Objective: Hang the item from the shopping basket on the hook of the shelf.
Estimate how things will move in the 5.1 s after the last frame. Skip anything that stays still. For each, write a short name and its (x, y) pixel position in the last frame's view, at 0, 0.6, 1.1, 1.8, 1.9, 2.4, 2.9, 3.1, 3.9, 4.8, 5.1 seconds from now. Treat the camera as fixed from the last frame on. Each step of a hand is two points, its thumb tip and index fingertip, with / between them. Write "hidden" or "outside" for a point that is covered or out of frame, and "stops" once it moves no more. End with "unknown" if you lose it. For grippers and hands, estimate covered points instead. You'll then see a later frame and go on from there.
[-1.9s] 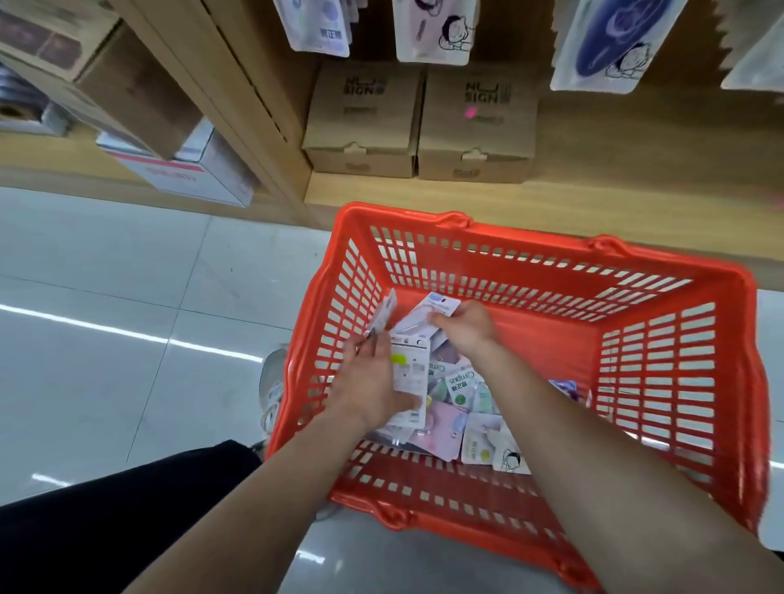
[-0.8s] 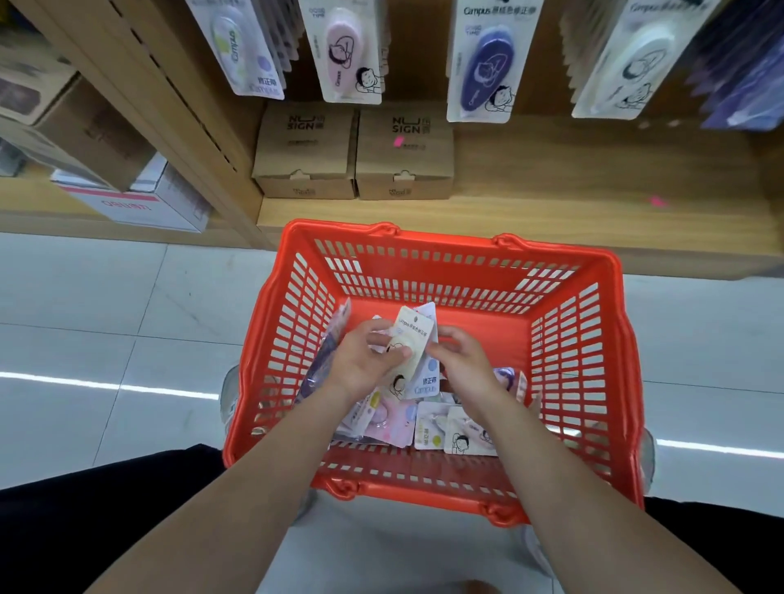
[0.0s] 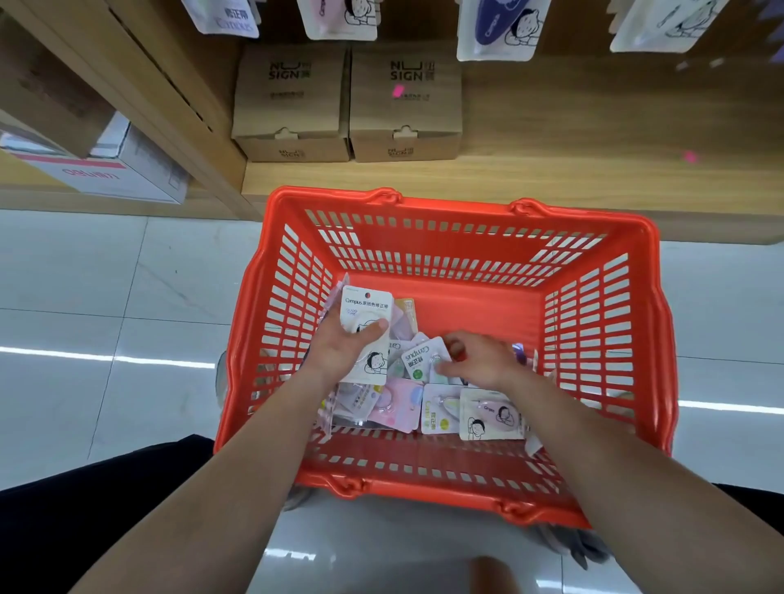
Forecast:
white cartoon correction tape pack: (365, 333) (374, 327) (392, 316) (373, 311) (378, 310) (380, 317) (390, 317) (408, 320) (387, 305) (398, 277) (437, 259)
green-label correction tape pack: (428, 361) (461, 324) (458, 336) (441, 338) (444, 338) (482, 321) (473, 328) (463, 317) (475, 323) (471, 327) (538, 277)
green-label correction tape pack: hidden (446, 291) (434, 304) (408, 307) (407, 303) (430, 315) (428, 348) (436, 359) (420, 327) (430, 295) (455, 340)
left hand: (383, 321)/(367, 299) (390, 314)/(380, 299) (413, 301)/(402, 288) (398, 300)/(387, 285) (407, 304)/(397, 290) (415, 307)/(398, 283) (418, 305)/(416, 296) (448, 333)/(445, 317) (421, 325)/(417, 307) (426, 315)/(412, 271) (478, 297)/(458, 244)
right hand: (434, 368)/(441, 343) (468, 316)/(463, 308) (462, 323)/(449, 305) (446, 323)/(435, 316) (446, 321)/(435, 309) (478, 304)/(467, 293) (469, 313)/(457, 297) (460, 298)/(460, 279) (478, 296)/(477, 282) (477, 314)/(487, 270) (525, 222)/(541, 208)

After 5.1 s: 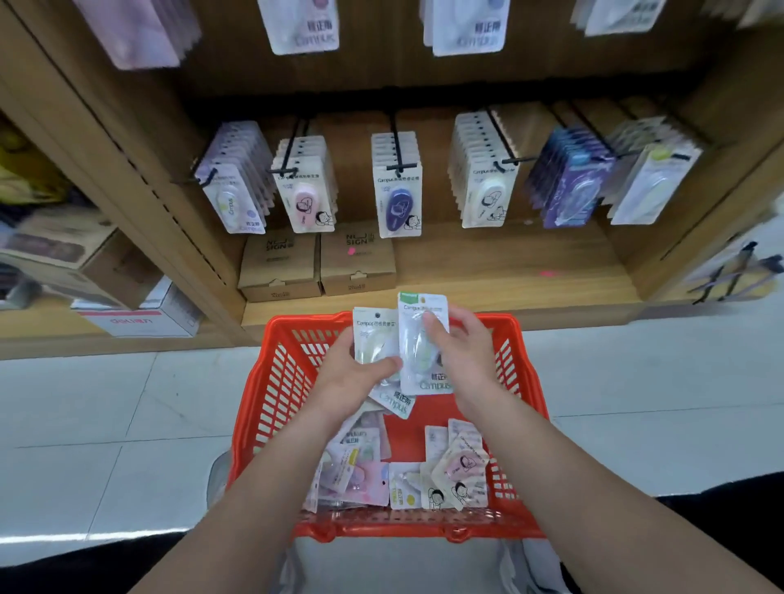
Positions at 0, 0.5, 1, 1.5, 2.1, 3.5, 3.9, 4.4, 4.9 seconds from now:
white cartoon correction tape pack: (375, 343) (386, 282) (453, 122) outside (489, 15) (528, 98) (533, 217) (499, 221) (499, 220)
blue-label correction tape pack: hidden hidden hidden hidden hidden (501, 24) (458, 187) (394, 245) (395, 252)
green-label correction tape pack: (424, 343) (473, 311) (743, 40) outside outside hidden hidden hidden hidden
green-label correction tape pack: (393, 394) (414, 314) (508, 160) (550, 41) (547, 54) outside stops
left hand: (401, 363)/(387, 334) (431, 305)/(421, 276) (553, 121)/(534, 99) outside outside (573, 43)/outside (463, 179)/(458, 140) (395, 247)/(383, 223) (397, 250)/(382, 230)
right hand: (421, 318)/(431, 310) (458, 298)/(474, 271) (705, 57)/(704, 20) outside (623, 4)/(600, 8) (587, 48)/(576, 54) (567, 200)/(570, 187) (519, 210)/(522, 197) (513, 212)/(519, 194)

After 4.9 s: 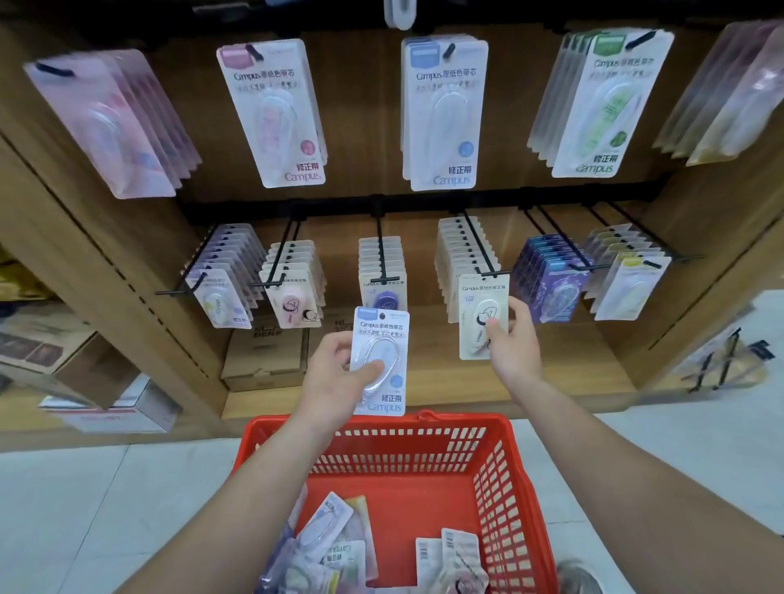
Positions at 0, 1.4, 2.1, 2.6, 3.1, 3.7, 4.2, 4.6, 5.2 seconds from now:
blue-label correction tape pack: (379, 361) (436, 121) (448, 113) hidden hidden hidden hidden hidden hidden
pink correction tape pack: (294, 505) (294, 505) (294, 505) (294, 505) (298, 504) (347, 501) (344, 505) (339, 505) (346, 513)
blue-label correction tape pack: (325, 524) (325, 524) (325, 524) (325, 524) (322, 520) (364, 505) (378, 506) (398, 505) (384, 519)
left hand: (380, 364)/(365, 343) (439, 114)/(417, 89) (342, 370)/(326, 341) (295, 571)/(293, 542) (309, 547)/(299, 528) (337, 510)/(326, 499) (348, 526)/(330, 502) (341, 504)/(325, 487) (344, 512)/(348, 505)
right hand: (496, 317)/(501, 299) (493, 236)/(499, 217) (420, 344)/(430, 323) (365, 535)/(377, 510) (329, 524)/(341, 511) (378, 497)/(378, 485) (386, 507)/(390, 490) (412, 497)/(409, 484) (389, 525)/(388, 511)

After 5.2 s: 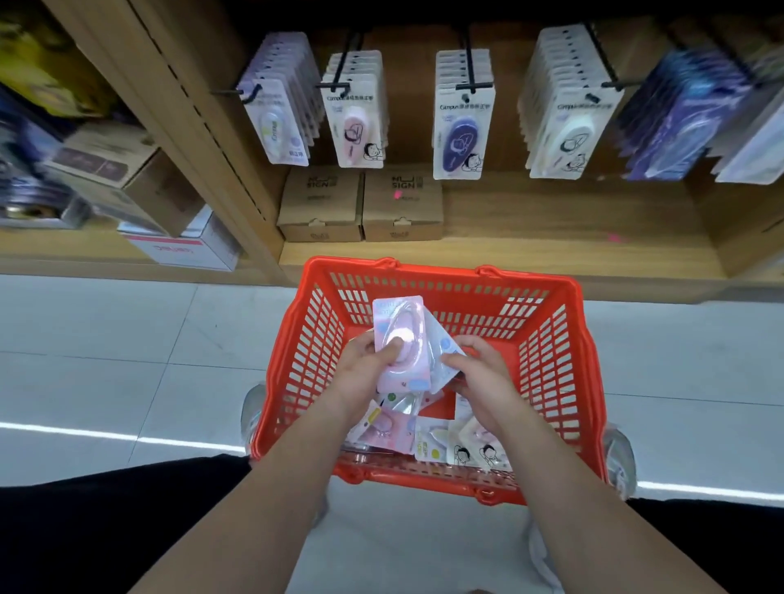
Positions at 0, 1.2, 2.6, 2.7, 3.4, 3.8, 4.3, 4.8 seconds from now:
pink correction tape pack: (402, 344) (412, 355) (417, 370) (414, 368) (389, 349) (390, 349) (368, 306) (351, 269)
blue-label correction tape pack: (440, 352) (408, 315) hidden hidden hidden hidden hidden hidden
pink cartoon correction tape pack: (486, 443) (486, 443) (453, 392) (450, 386) (407, 373) (409, 373) (393, 336) (399, 309)
pink cartoon correction tape pack: hidden hidden (489, 409) (489, 409) (489, 409) (468, 407) (468, 315) (442, 316)
left hand: (401, 343)/(403, 340) (430, 345)/(414, 339) (437, 362)/(423, 353) (436, 359)/(425, 350) (420, 370)/(409, 359) (421, 371)/(407, 362) (416, 329)/(394, 323) (417, 301)/(416, 285)
right hand: (442, 361)/(441, 350) (421, 371)/(422, 358) (452, 383)/(458, 371) (445, 373)/(456, 363) (470, 376)/(476, 366) (471, 394)/(477, 383) (496, 314)/(502, 295) (467, 284)/(452, 283)

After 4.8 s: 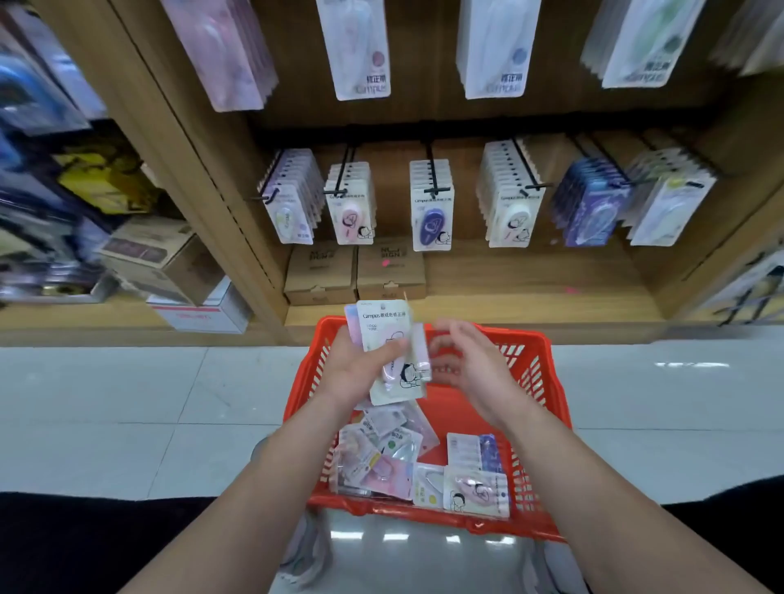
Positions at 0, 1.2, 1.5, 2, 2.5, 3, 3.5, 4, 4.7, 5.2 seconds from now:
pink correction tape pack: (353, 323) (364, 185) (347, 200) (273, 259) (232, 274) (241, 271) (281, 284) (268, 285) (274, 283) (303, 277)
blue-label correction tape pack: hidden hidden hidden hidden hidden hidden (289, 336) (277, 336) (283, 334) (270, 261)
pink cartoon correction tape pack: (390, 350) (407, 216) (382, 234) (304, 284) (269, 294) (281, 291) (338, 259) (348, 232) (351, 229) (353, 222)
pink cartoon correction tape pack: (420, 353) (471, 201) (460, 222) (365, 247) (336, 222) (318, 196) (318, 196) hidden hidden hidden
left hand: (403, 345)/(402, 333) (433, 207)/(408, 191) (404, 226)/(382, 214) (323, 276)/(303, 268) (282, 284)/(271, 277) (293, 272)/(283, 270) (275, 263)/(277, 263) (259, 261)/(258, 262) (267, 258)/(261, 259) (300, 256)/(288, 254)
right hand: (441, 331)/(430, 330) (473, 219)/(475, 213) (464, 239)/(467, 232) (379, 259)/(382, 248) (349, 230)/(355, 228) (304, 289)/(303, 296) (337, 271)/(342, 269) (348, 242)/(355, 235) (351, 238)/(358, 236) (340, 264)/(336, 277)

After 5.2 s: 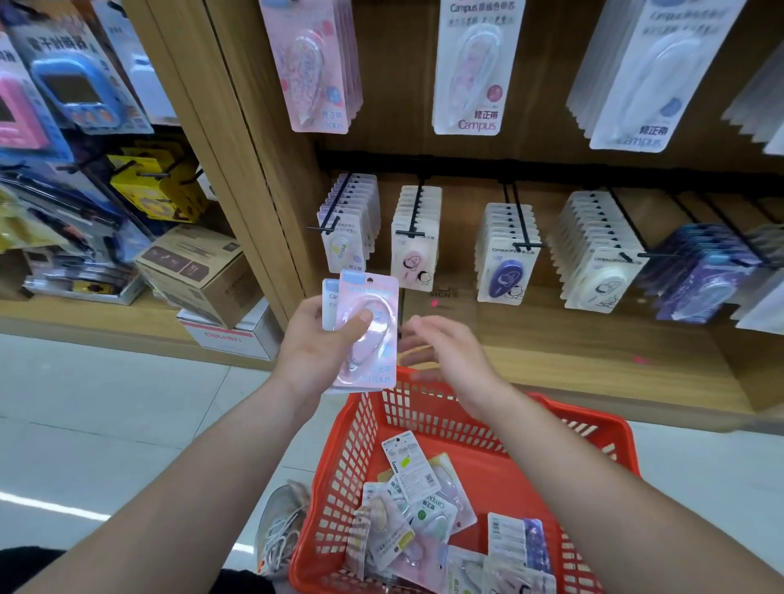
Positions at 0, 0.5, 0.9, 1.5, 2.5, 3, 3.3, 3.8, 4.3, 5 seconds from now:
pink correction tape pack: (368, 331) (506, 282) (483, 173) (318, 72) (304, 74) (304, 74) (304, 74) (304, 74) (304, 74) hidden
blue-label correction tape pack: (331, 306) (422, 280) (367, 210) (284, 206) (389, 224) (593, 145) (619, 105) (602, 100) (602, 100) hidden
left hand: (370, 307)/(352, 300) (476, 293)/(483, 260) (385, 183)/(371, 149) (214, 170)/(197, 136) (345, 192)/(331, 174) (524, 197)/(518, 153) (570, 155)/(559, 111) (544, 217)/(536, 181) (439, 460)/(433, 434) (414, 471)/(392, 454)
right hand: (411, 319)/(402, 331) (525, 289)/(534, 286) (508, 169)/(520, 164) (312, 64)/(329, 53) (370, 195)/(381, 183) (664, 109)/(676, 103) (724, 45)/(738, 42) (650, 141)/(664, 152) (523, 442)/(538, 437) (444, 490)/(454, 482)

